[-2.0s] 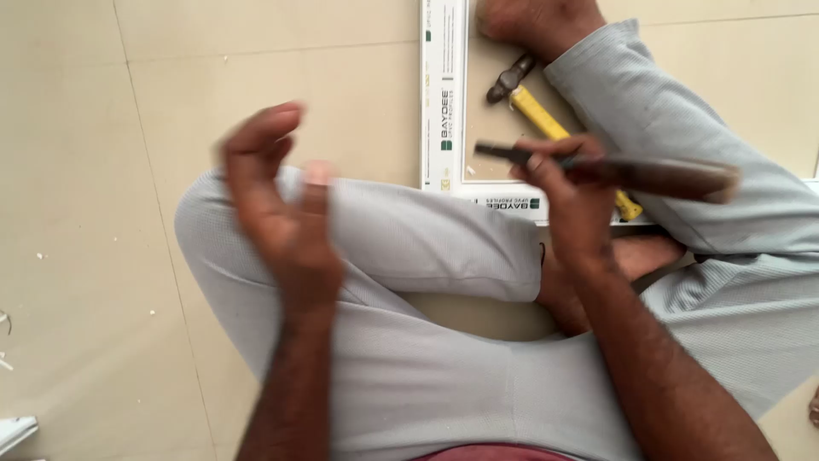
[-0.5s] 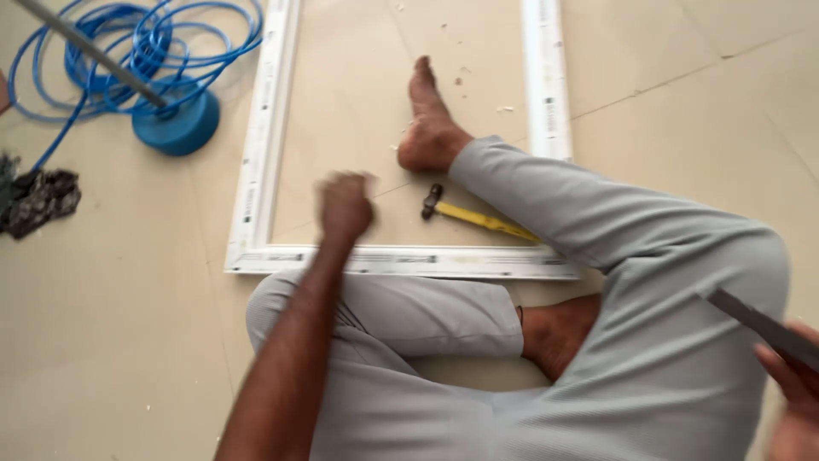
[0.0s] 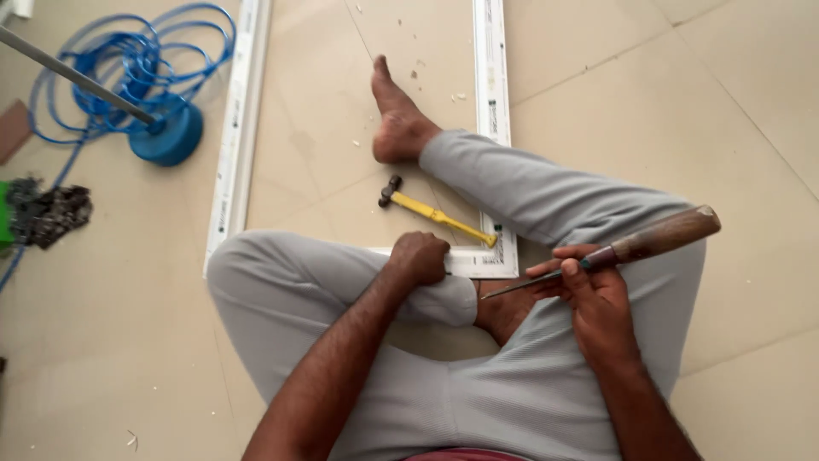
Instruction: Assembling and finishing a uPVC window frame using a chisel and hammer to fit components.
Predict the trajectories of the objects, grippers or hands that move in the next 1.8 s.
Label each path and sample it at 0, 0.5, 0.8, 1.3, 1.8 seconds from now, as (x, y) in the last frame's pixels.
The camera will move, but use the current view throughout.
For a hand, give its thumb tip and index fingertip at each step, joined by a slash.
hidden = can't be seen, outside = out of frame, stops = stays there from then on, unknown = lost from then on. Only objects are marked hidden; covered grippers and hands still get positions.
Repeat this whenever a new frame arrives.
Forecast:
wooden-handled chisel: (608, 256) (409, 302) (248, 293) (326, 176) (407, 162)
yellow-handled ball-peen hammer: (430, 213) (430, 213) (430, 213) (468, 169) (630, 173)
white uPVC window frame: (493, 90) (420, 148) stops
left hand: (434, 264)/(440, 257) (382, 244)/(402, 247) (189, 272)/(217, 259) (292, 129)/(313, 135) (403, 129)/(415, 140)
right hand: (571, 259)/(555, 250) (426, 333)/(431, 326) (430, 270)/(425, 252) (421, 199)/(426, 181) (480, 180)/(490, 169)

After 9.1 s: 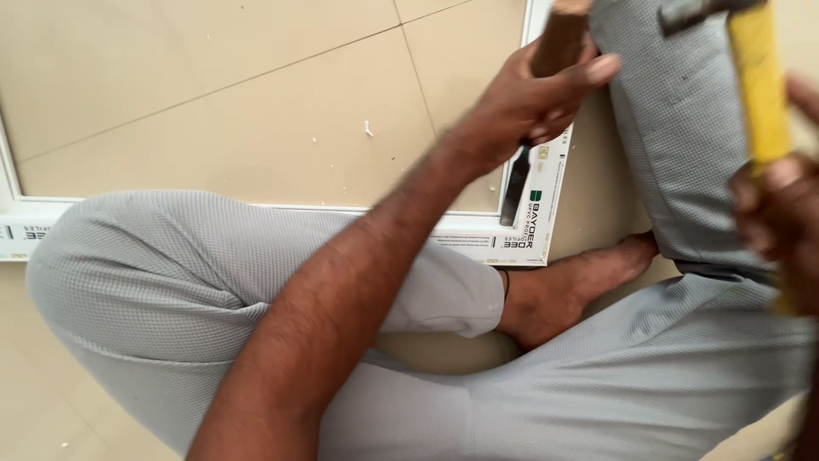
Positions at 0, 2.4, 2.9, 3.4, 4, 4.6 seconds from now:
wooden-handled chisel: (537, 109) (663, 181) (658, 177) (662, 177) (607, 143) (562, 136)
yellow-handled ball-peen hammer: (764, 128) hidden outside outside (690, 242) (668, 237)
left hand: (612, 72)/(576, 82) (739, 229)/(720, 183) (730, 222)/(716, 173) (733, 225)/(710, 180) (640, 177)/(629, 76) (605, 162)/(567, 78)

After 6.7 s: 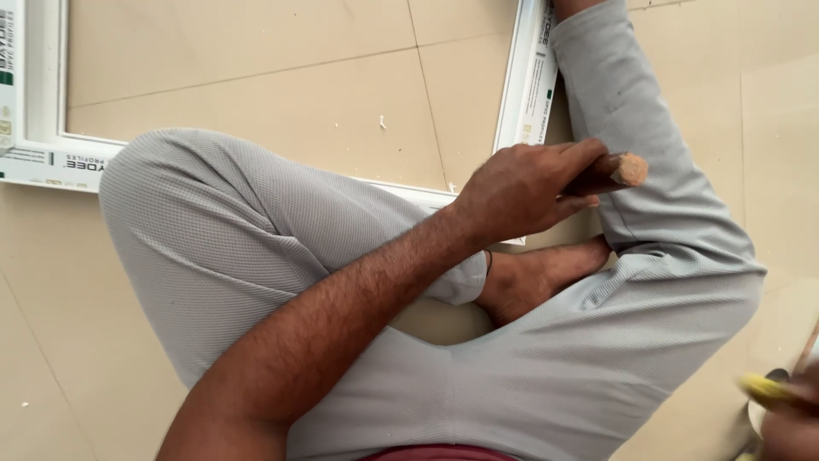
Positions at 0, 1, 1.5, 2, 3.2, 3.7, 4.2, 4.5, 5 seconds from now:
wooden-handled chisel: (582, 179) (521, 111) (541, 150) (547, 148) (547, 139) (588, 164) (592, 164) stops
yellow-handled ball-peen hammer: (783, 394) (648, 247) (648, 235) (649, 232) (648, 232) (685, 244) (710, 253) (709, 235) (815, 305)
left hand: (599, 206)/(599, 161) (581, 107)/(555, 117) (596, 149)/(565, 158) (600, 151)/(569, 158) (604, 143)/(574, 151) (631, 187)/(624, 148) (631, 189)/(623, 167) (633, 191)/(622, 170) (638, 193)/(629, 166)
right hand: (790, 338)/(788, 315) (637, 272)/(662, 235) (635, 263)/(656, 226) stops

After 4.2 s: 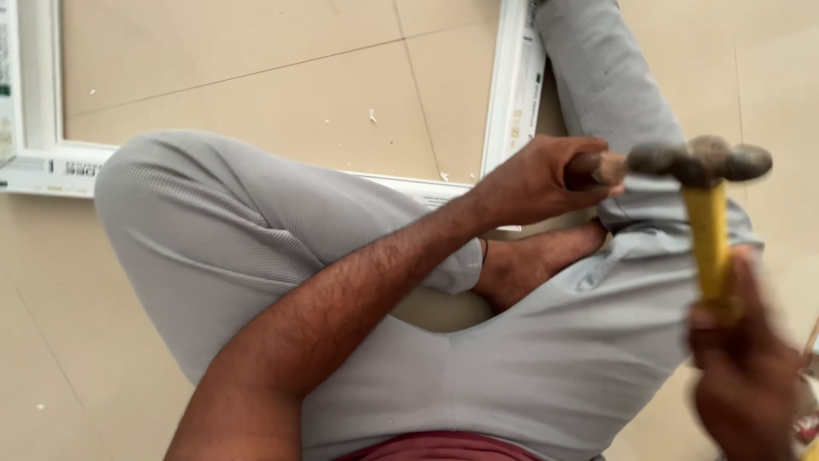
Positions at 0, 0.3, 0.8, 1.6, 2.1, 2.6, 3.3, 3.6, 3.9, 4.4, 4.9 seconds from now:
wooden-handled chisel: (573, 172) (572, 177) (576, 176) (566, 100) (558, 153) (556, 157) (531, 153) (529, 169) (532, 161) (560, 173) (538, 150)
yellow-handled ball-peen hammer: (710, 250) (702, 240) (815, 318) (618, 233) (622, 227) (623, 226) (626, 227) (759, 242) (664, 242) (713, 265) (668, 216)
left hand: (615, 197)/(606, 172) (616, 200)/(605, 176) (621, 202)/(612, 172) (581, 129)/(571, 53) (579, 177)/(568, 111) (577, 179)/(570, 117) (556, 174)/(552, 124) (554, 186)/(552, 145) (552, 185)/(551, 144) (575, 192)/(577, 156) (591, 162)/(568, 141)
right hand: (785, 313)/(798, 290) (693, 316)/(729, 261) (744, 325)/(775, 291) (608, 268)/(617, 233) (610, 267)/(620, 230) (611, 264)/(622, 226) (616, 267)/(629, 225) (694, 302)/(749, 247) (686, 325)/(709, 252) (689, 321)/(735, 266) (649, 257)/(680, 217)

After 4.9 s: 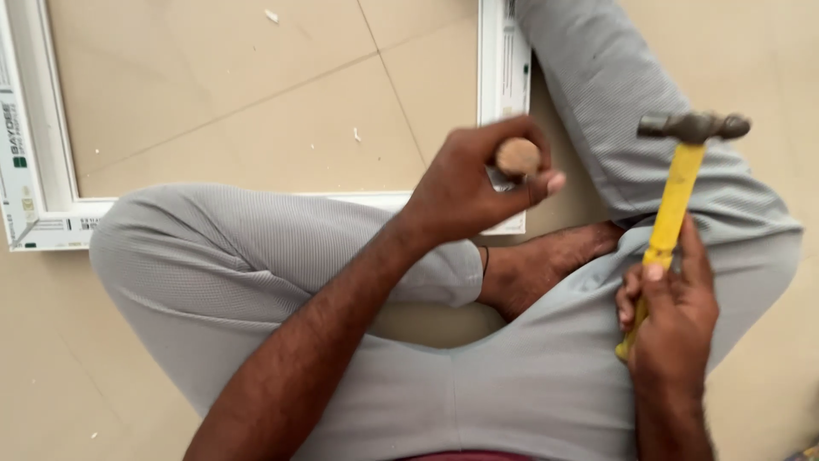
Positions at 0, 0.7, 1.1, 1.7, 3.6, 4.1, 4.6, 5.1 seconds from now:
wooden-handled chisel: (507, 170) (592, 202) (634, 229) (600, 197) (581, 176) (575, 180) (575, 184) (573, 170)
yellow-handled ball-peen hammer: (672, 215) (710, 209) (710, 190) (681, 189) hidden hidden hidden (747, 230)
left hand: (562, 178)/(537, 157) (695, 210)/(681, 189) (716, 248)/(707, 235) (694, 235)/(699, 175) (676, 180)/(650, 169) (666, 181)/(638, 175) (665, 195)/(638, 174) (624, 176)/(607, 147)
right hand: (653, 262)/(687, 214) (681, 242)/(699, 198) (684, 249)/(687, 217) (649, 228)/(670, 189) unknown

